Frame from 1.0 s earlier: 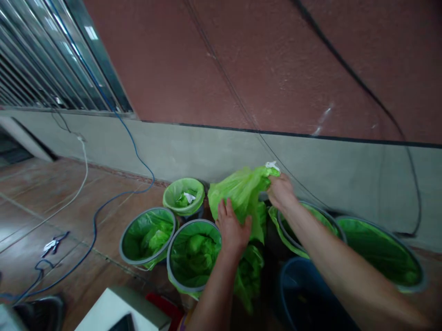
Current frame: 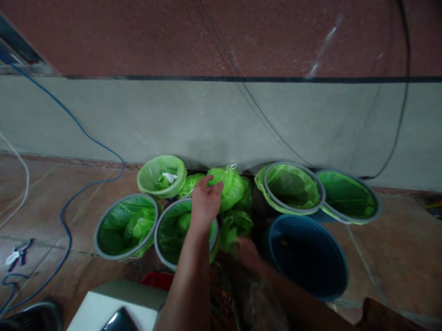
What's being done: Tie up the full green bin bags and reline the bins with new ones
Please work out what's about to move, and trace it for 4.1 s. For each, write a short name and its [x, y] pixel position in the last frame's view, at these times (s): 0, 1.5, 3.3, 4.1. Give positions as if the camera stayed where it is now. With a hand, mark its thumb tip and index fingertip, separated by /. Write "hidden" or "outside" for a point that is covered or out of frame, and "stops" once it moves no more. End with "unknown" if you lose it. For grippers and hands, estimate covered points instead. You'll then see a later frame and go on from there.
full green bin bag with white tie: [227, 187] [276, 234] stops
empty green bin liner: hidden outside [409, 326] outside

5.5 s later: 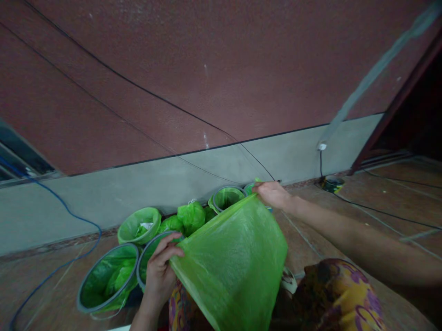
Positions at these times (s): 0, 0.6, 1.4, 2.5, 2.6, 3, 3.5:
empty green bin liner: [235, 265] [252, 225] [264, 256] [210, 284] [203, 284] [188, 315] [191, 305]
left hand: [182, 254]/[185, 257] [193, 232]/[189, 215] [224, 216]/[224, 214] [179, 323]/[181, 290] [178, 311]/[178, 305] outside outside/[147, 327]
right hand: [261, 193]/[256, 198] [295, 164]/[291, 167] [271, 234]/[258, 221] unknown

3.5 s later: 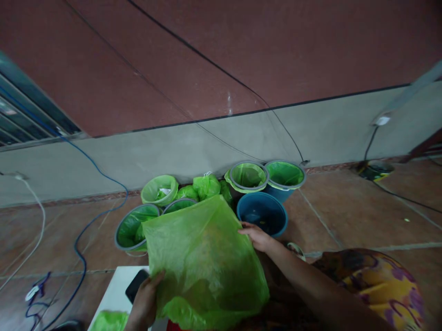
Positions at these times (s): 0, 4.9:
empty green bin liner: [206, 262] [270, 215]
left hand: [168, 275]/[168, 271] [238, 201]/[240, 191]

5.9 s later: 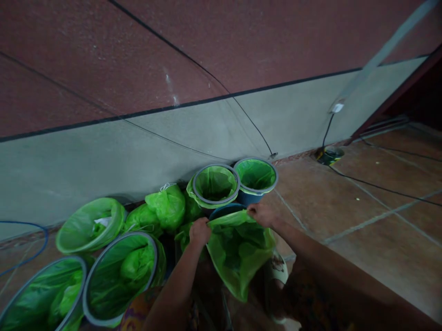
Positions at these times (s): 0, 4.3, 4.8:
left hand: [207, 226]/[211, 226] [220, 258]/[208, 251] [222, 238]/[224, 224]
right hand: [250, 212]/[248, 215] [264, 251]/[267, 242] [245, 232]/[240, 219]

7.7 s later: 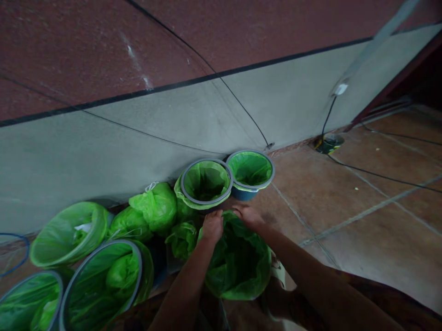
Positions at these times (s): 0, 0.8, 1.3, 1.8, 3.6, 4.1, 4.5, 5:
left hand: [221, 219]/[222, 213] [214, 212]/[211, 209] [214, 221]/[213, 212] [211, 224]/[210, 218] [221, 220]/[221, 219] [212, 227]/[202, 214] [215, 214]/[216, 209] [215, 225]/[213, 223]
right hand: [235, 213]/[232, 212] [256, 222]/[262, 217] unknown

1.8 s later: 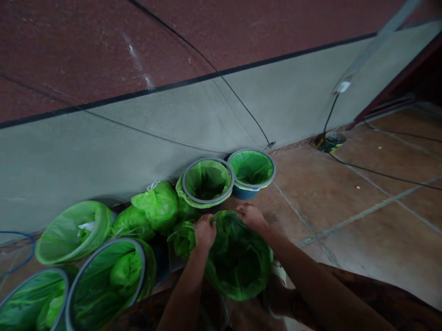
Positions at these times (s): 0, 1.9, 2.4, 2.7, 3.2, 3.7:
left hand: [213, 222]/[212, 216] [223, 218]/[222, 217] [214, 225]/[204, 212] [217, 212]/[218, 207] [216, 223]/[215, 221] [214, 225]/[212, 221]
right hand: [240, 212]/[237, 210] [234, 216]/[232, 216] [254, 223]/[256, 223] [237, 201]/[237, 207] [239, 217]/[237, 215] [228, 216]/[229, 214]

